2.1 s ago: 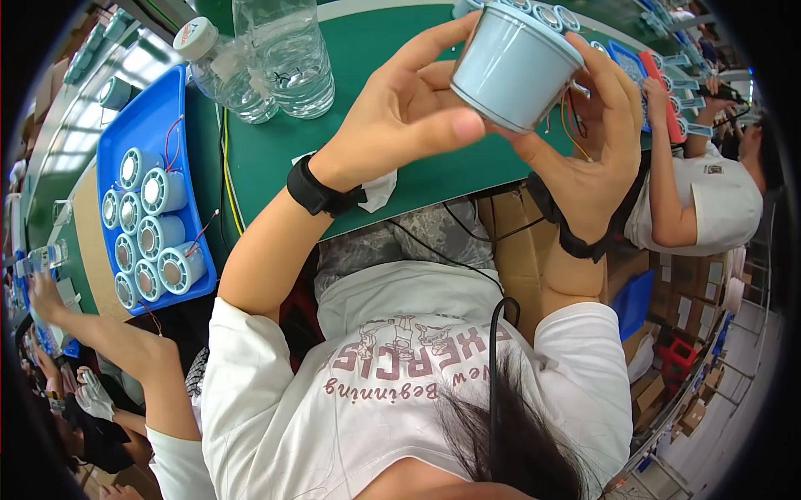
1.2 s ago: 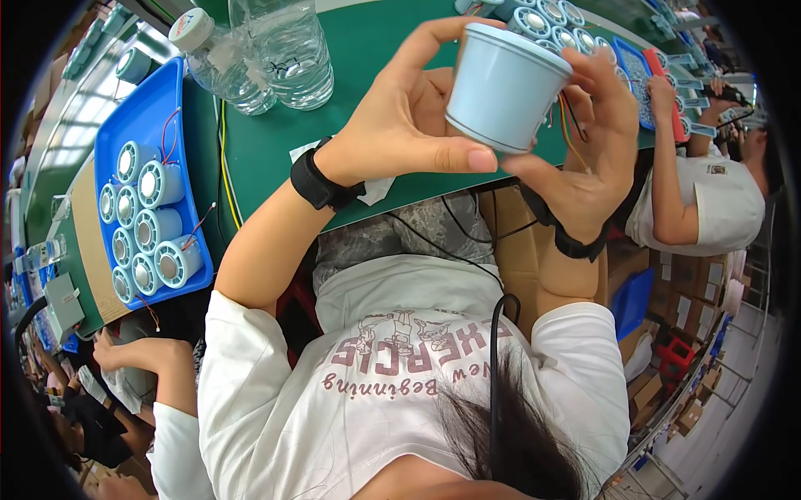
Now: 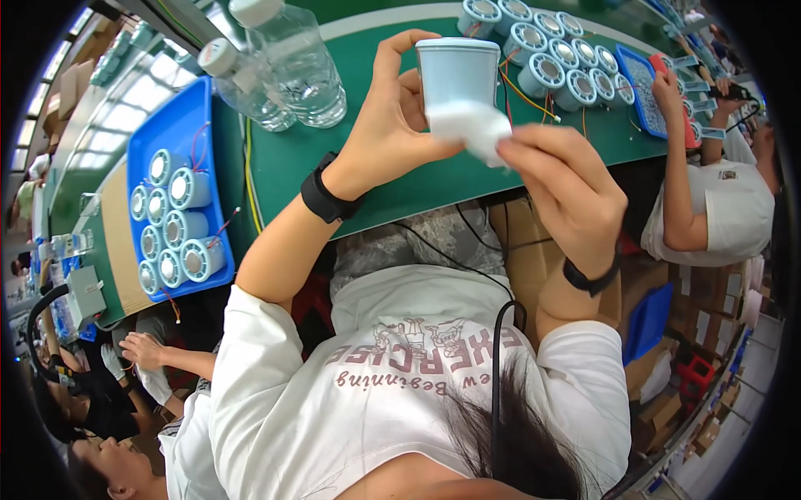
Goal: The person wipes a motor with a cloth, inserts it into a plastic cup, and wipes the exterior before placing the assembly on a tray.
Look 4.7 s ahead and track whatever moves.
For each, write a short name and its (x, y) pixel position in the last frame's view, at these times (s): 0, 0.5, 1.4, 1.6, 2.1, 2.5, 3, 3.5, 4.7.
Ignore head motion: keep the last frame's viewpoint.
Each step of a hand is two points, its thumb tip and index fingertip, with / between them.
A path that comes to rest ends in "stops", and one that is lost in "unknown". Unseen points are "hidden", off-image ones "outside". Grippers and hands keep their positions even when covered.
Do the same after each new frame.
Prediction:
light blue motor with wires: (459, 77) (416, 203) (486, 225) (483, 228) (480, 220) (483, 225) (485, 232) hidden (489, 241)
clear plastic cup: (459, 85) (417, 210) (485, 227) (481, 231) (481, 229) (480, 227) hidden hidden (486, 244)
white wiping cloth: (473, 129) (571, 206) (503, 240) (495, 236) (477, 223) (477, 224) (475, 220) hidden (496, 243)
left hand: (478, 139)/(436, 40) (431, 206)/(420, 163) (501, 212)/(502, 218) (494, 209)/(497, 216) (477, 198)/(489, 210) (480, 201)/(494, 209) (481, 202)/(492, 210) (483, 224)/(489, 222) (500, 214)/(506, 238)
right hand: (528, 156)/(518, 132) (577, 195)/(578, 177) (500, 236)/(505, 233) (492, 234)/(498, 226) (478, 213)/(469, 214) (488, 225)/(477, 224) (486, 219)/(474, 221) (482, 209)/(475, 213) (500, 252)/(504, 246)

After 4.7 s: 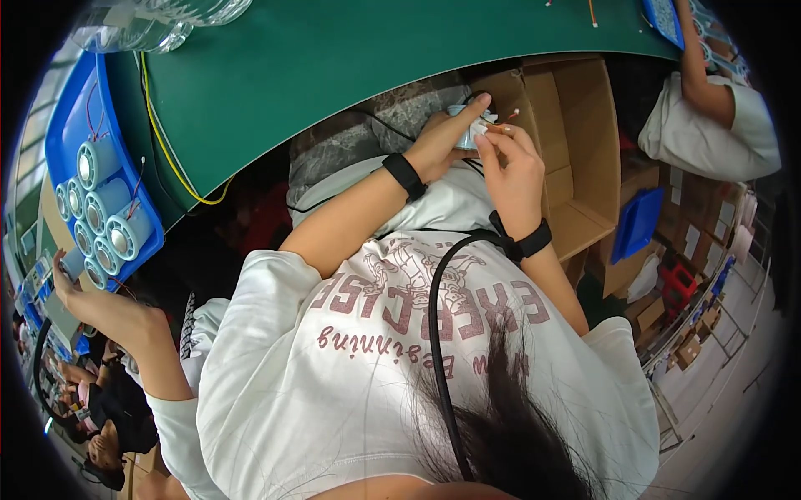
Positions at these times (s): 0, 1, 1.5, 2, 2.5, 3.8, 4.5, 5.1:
light blue motor with wires: (466, 126) (462, 135) (466, 131) (468, 151) (457, 191) outside (235, 49) (235, 49)
clear plastic cup: (463, 130) hidden hidden (463, 162) (441, 188) (206, 132) (60, 123) (73, 129)
white wiping cloth: (477, 130) (467, 127) (476, 120) (543, 147) (548, 128) outside hidden hidden
left hand: (479, 95)/(487, 122) (452, 101)/(459, 111) (459, 100)/(470, 117) (491, 133)/(479, 149) (464, 281)/(462, 166) (234, 145)/(180, 90) (67, 117)/(45, 148) (147, 195)/(152, 178)
right hand: (481, 140)/(486, 133) (463, 123)/(449, 128) (477, 116)/(460, 126) (552, 137)/(534, 100) (512, 224)/(456, 107) (395, 38)/outside unknown

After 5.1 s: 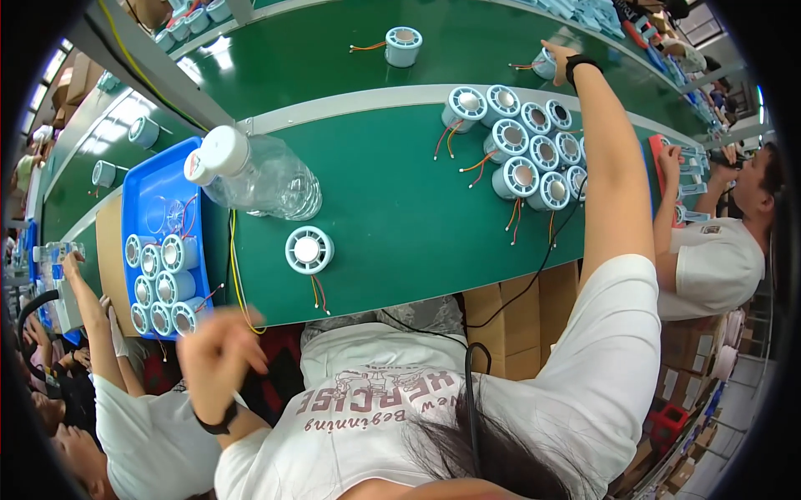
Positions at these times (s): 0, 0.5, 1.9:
light blue motor with wires: (546, 64) (519, 94) (589, 110)
left hand: (243, 327)/(245, 314) (420, 316)/(445, 261) (391, 297)/(411, 283)
right hand: (557, 80)/(542, 43) (528, 120)/(520, 75) (590, 119)/(590, 90)

